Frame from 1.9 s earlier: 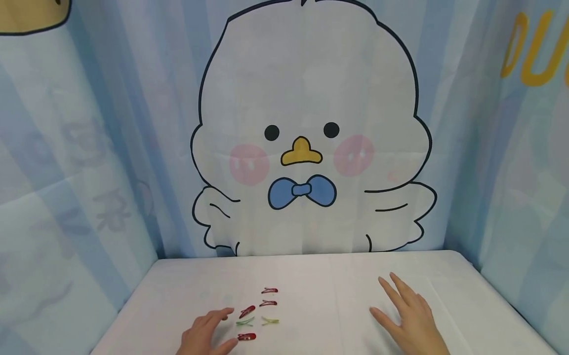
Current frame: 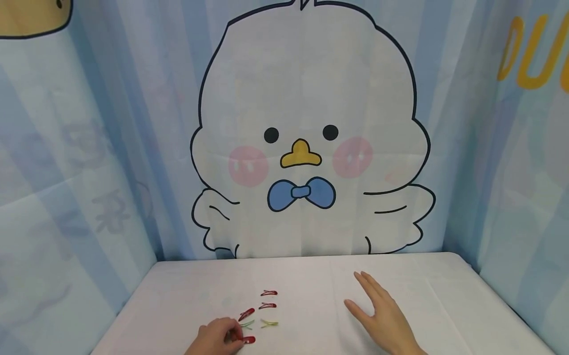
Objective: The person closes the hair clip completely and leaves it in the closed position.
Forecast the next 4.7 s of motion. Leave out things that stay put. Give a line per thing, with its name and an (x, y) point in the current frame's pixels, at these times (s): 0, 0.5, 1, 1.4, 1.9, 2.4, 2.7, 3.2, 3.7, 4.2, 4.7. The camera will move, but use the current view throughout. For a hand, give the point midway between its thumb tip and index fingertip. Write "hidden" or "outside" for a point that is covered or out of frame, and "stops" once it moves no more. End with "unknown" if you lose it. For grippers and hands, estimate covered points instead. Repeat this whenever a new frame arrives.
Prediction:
red snap hair clip: (247, 340) (249, 333) (262, 324) (275, 319) (285, 313) (297, 309) (300, 308) (303, 308) stops
left hand: (246, 339) (249, 331) (262, 323) (275, 319) (283, 312) (295, 307) (299, 305) (301, 305) stops
right hand: (351, 283) (352, 282) (348, 282) (342, 283) (337, 281) (323, 285) (314, 291) (308, 300) (308, 305) stops

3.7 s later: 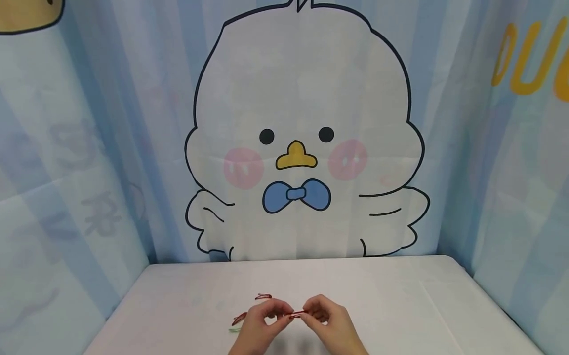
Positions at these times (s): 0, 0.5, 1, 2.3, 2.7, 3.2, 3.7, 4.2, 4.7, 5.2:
red snap hair clip: (298, 314) (299, 313) (301, 313) (298, 309) (300, 307) (303, 303) (307, 298) (311, 294) (313, 293) (316, 297)
left hand: (295, 310) (294, 310) (297, 311) (291, 301) (279, 298) (265, 298) (252, 299) (239, 303) (234, 308) (237, 314)
right hand: (303, 308) (303, 309) (305, 310) (303, 309) (305, 306) (308, 303) (311, 298) (314, 294) (316, 292) (320, 296)

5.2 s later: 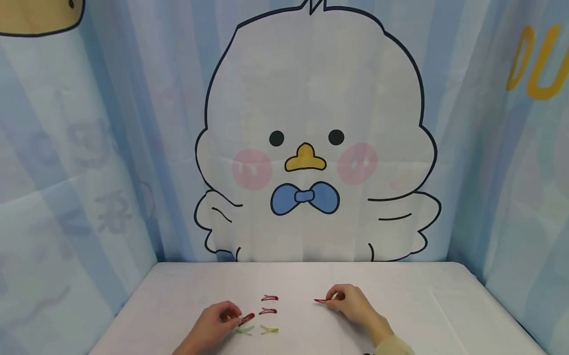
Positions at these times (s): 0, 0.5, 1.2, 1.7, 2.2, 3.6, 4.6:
red snap hair clip: (247, 319) (247, 318) (248, 317) (248, 317) (247, 313) (268, 300) (293, 310)
left hand: (243, 315) (242, 317) (243, 319) (243, 320) (241, 315) (264, 300) (287, 305)
right hand: (327, 300) (328, 303) (328, 304) (327, 304) (327, 301) (324, 291) (302, 304)

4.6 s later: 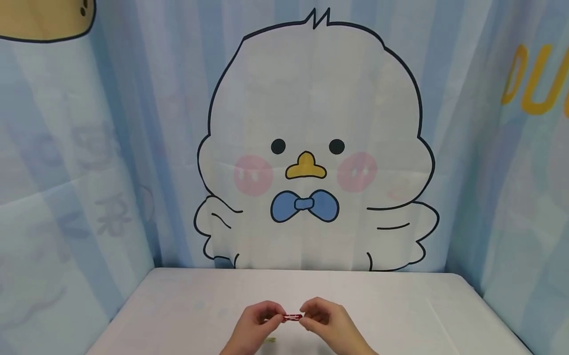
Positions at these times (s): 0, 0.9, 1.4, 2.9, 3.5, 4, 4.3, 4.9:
red snap hair clip: (293, 318) (295, 327) (294, 326) (296, 324) (297, 325) (300, 317) (308, 311) (313, 312)
left hand: (286, 312) (291, 320) (292, 321) (291, 322) (291, 320) (273, 312) (253, 305) (252, 323)
right hand: (302, 312) (299, 322) (300, 323) (300, 321) (299, 324) (304, 317) (312, 310) (317, 311)

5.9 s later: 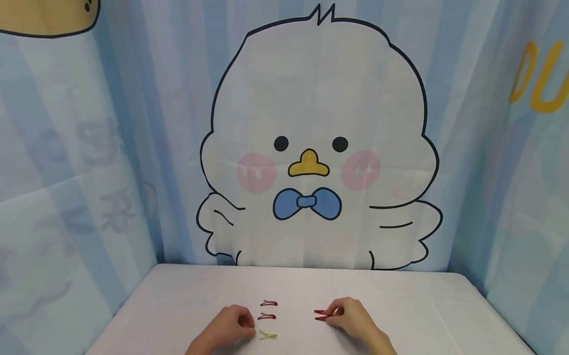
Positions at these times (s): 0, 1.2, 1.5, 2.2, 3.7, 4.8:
green snap hair clip: hidden (246, 328) (250, 322) (260, 315) (291, 313) (294, 319)
left hand: (256, 327) (253, 312) (252, 308) (256, 304) (284, 307) (291, 315)
right hand: (328, 316) (330, 310) (330, 307) (328, 303) (301, 306) (301, 313)

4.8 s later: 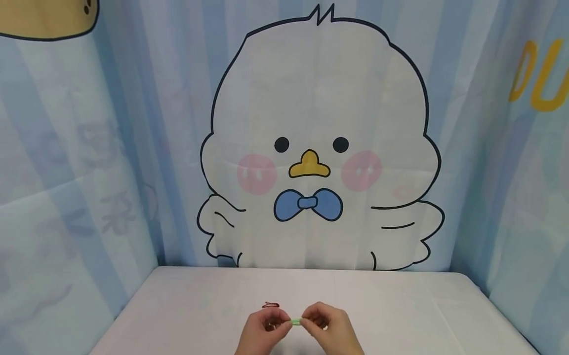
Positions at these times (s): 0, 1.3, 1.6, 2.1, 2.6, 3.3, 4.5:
green snap hair clip: (296, 321) (299, 320) (296, 317) (311, 307) (322, 316) (328, 329) (328, 329)
left hand: (293, 317) (291, 315) (285, 311) (269, 314) (264, 324) stops
right hand: (303, 315) (300, 318) (301, 315) (315, 307) (326, 316) (333, 328) (334, 317)

